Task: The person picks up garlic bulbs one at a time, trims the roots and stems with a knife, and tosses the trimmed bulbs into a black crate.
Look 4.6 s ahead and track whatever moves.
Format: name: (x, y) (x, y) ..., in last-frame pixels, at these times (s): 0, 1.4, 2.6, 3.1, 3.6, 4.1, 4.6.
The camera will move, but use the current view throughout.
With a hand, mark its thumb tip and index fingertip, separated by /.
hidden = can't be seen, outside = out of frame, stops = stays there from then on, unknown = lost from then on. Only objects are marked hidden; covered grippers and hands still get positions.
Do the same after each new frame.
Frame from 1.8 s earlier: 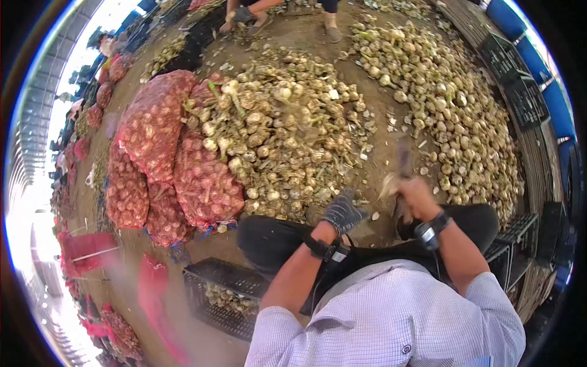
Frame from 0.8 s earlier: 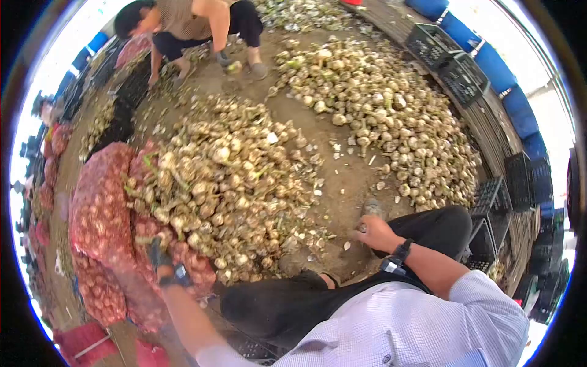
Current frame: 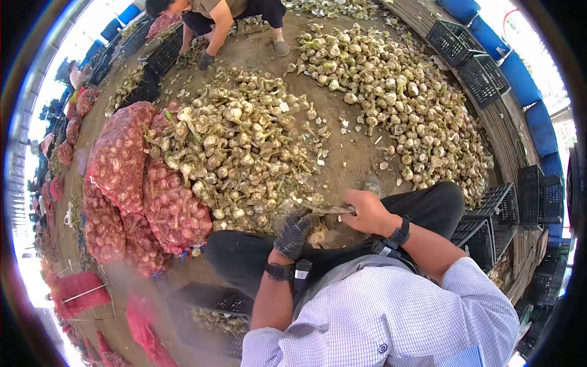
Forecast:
broad-bladed knife: (328, 209) (339, 188) (343, 204) (332, 211) (325, 209) (320, 228) (355, 194)
garlic bulb: (316, 234) (308, 246) (302, 229) (316, 216) (308, 216) (313, 215) (314, 219)
left hand: (317, 226)/(319, 214) (294, 220)/(320, 220) (281, 214)/(310, 209) (325, 235)/(322, 215) (319, 230)/(310, 205) (325, 234)/(322, 216) (318, 219)/(313, 208)
right hand: (344, 215)/(346, 206) (343, 206)/(346, 199) (348, 211)/(352, 205) (325, 222)/(329, 205) (329, 219)/(333, 210) (339, 231)/(342, 218) (358, 201)/(366, 199)

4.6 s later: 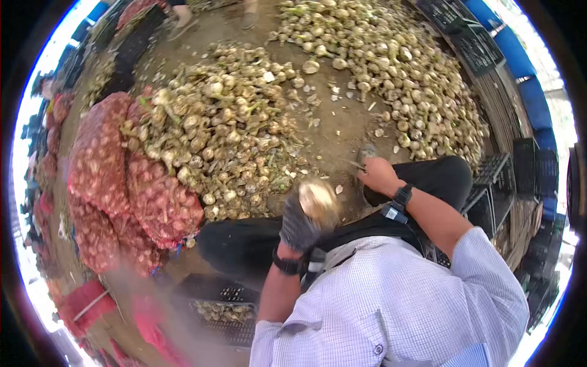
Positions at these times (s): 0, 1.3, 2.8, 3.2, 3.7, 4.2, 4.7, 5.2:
broad-bladed knife: (356, 165) (339, 176) (321, 212) (336, 170) (332, 189) (313, 198) (322, 191) (341, 166)
garlic bulb: hidden hidden (311, 193) (334, 216) (307, 195) (300, 185) (312, 217) (316, 162)
left hand: (322, 198)/(315, 186) (168, 156)/(164, 159) (327, 221)/(321, 197) (341, 227)/(344, 209) (326, 211)/(321, 189) (325, 209)/(317, 186) (317, 205)/(316, 192) (318, 166)/(320, 154)
right hand: (359, 173)/(367, 170) (352, 186)/(360, 183) (343, 211)/(344, 194) (353, 180)/(358, 176) (335, 201)/(340, 187) (328, 204)/(331, 185) (340, 197)/(340, 185) (349, 177)/(355, 175)

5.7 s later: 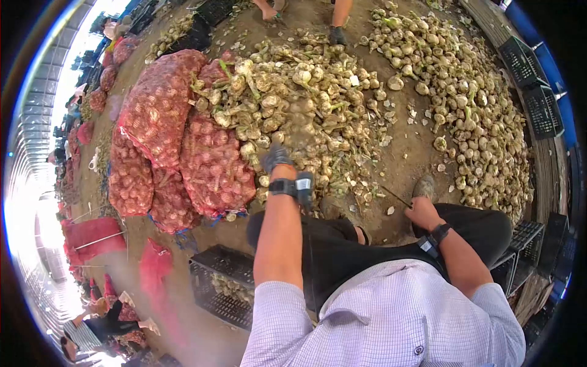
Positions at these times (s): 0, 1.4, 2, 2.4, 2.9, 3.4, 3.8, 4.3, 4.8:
broad-bladed knife: (398, 198) (416, 192) (390, 234) (387, 233) (385, 230) (416, 190) (418, 183) (403, 226) (421, 211)
garlic bulb: hidden (390, 206) (389, 212) (384, 215) (382, 214) (380, 215) (396, 217) (391, 227) (386, 238)
left hand: (275, 142)/(275, 152) (401, 226)/(399, 207) (398, 247)/(400, 217) (392, 242)/(395, 220) (392, 244)/(392, 222) (390, 236)/(385, 205) (402, 231)/(391, 190) (396, 233)/(400, 216) (381, 221)/(401, 222)
right hand: (408, 210)/(413, 209) (409, 214)/(411, 203) (411, 240)/(416, 225) (407, 239)/(413, 224) (404, 234)/(409, 217) (410, 207)/(410, 202) (404, 219)/(406, 198) (415, 230)/(421, 219) (413, 226)/(416, 211)

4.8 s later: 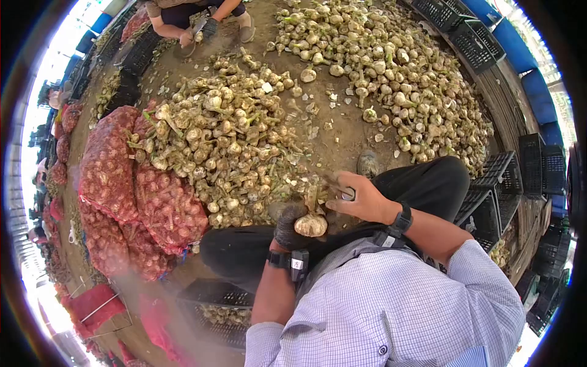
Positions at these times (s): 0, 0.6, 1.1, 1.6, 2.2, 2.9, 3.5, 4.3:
broad-bladed knife: (336, 188) (331, 145) (319, 167) (319, 174) (316, 173) (322, 171) (313, 209) (327, 189)
garlic bulb: (311, 225) (310, 219) (310, 217) (317, 219) (319, 223) (322, 219) (317, 225) (310, 223)
left hand: (298, 210)/(324, 205) (304, 210)/(318, 199) (297, 208)/(317, 201) (306, 214)/(317, 200) (319, 219)/(321, 205) (318, 217)/(320, 206) (311, 220)/(320, 207) (314, 224)/(309, 209)
right hand: (331, 205)/(331, 190) (322, 185)/(325, 174) (319, 200)/(320, 180) (319, 198)/(324, 183) (318, 201)/(322, 190) (323, 195)/(327, 185) (334, 210)/(335, 199) (343, 195)/(344, 185)

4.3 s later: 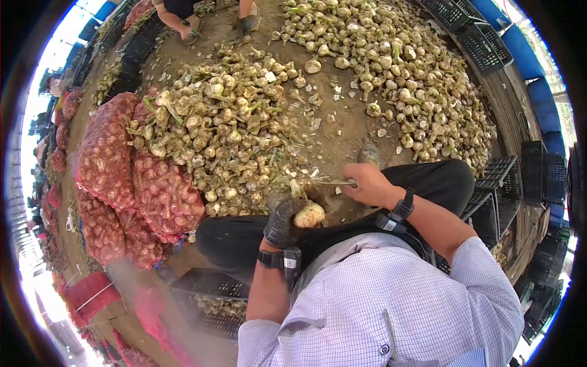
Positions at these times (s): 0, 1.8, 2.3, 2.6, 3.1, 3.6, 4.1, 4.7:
broad-bladed knife: (328, 182) (333, 172) (339, 168) (352, 173) (356, 159) (331, 179) (335, 171) (321, 192)
garlic bulb: (309, 216) (307, 217) (296, 212) (356, 114) hidden hidden hidden hidden
garlic bulb: hidden hidden hidden hidden hidden hidden (263, 174) (316, 182)
left hand: (314, 217)/(309, 201) (306, 219)/(304, 202) (293, 202)/(291, 199) (342, 158)/(337, 136) (224, 139)/(210, 133) (206, 148)/(192, 145) (262, 173)/(263, 160) (324, 203)/(324, 194)
right hand: (344, 188)/(345, 179) (341, 183)/(343, 176) (356, 179)/(361, 175) (356, 181)/(363, 179) (347, 189)/(354, 187) (343, 188)/(349, 185) (342, 180)/(346, 177) (341, 197)/(346, 187)

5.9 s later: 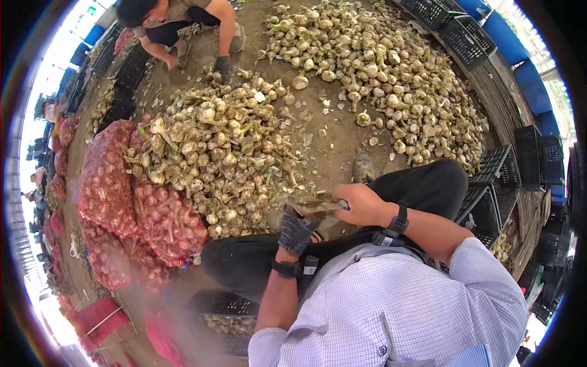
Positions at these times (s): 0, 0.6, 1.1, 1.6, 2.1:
broad-bladed knife: (318, 206) (312, 212) (339, 179) (328, 191) (322, 190)
garlic bulb: (309, 201) (305, 203) (337, 83) hidden hidden
left hand: (320, 217)/(314, 202) (319, 215)/(317, 205) (305, 163)/(293, 147) (197, 149)/(183, 142) (185, 135)/(180, 128)
right hand: (335, 213)/(337, 200) (333, 214)/(331, 200) (343, 188)/(351, 186) (334, 197)/(342, 194) (335, 198)/(342, 197)

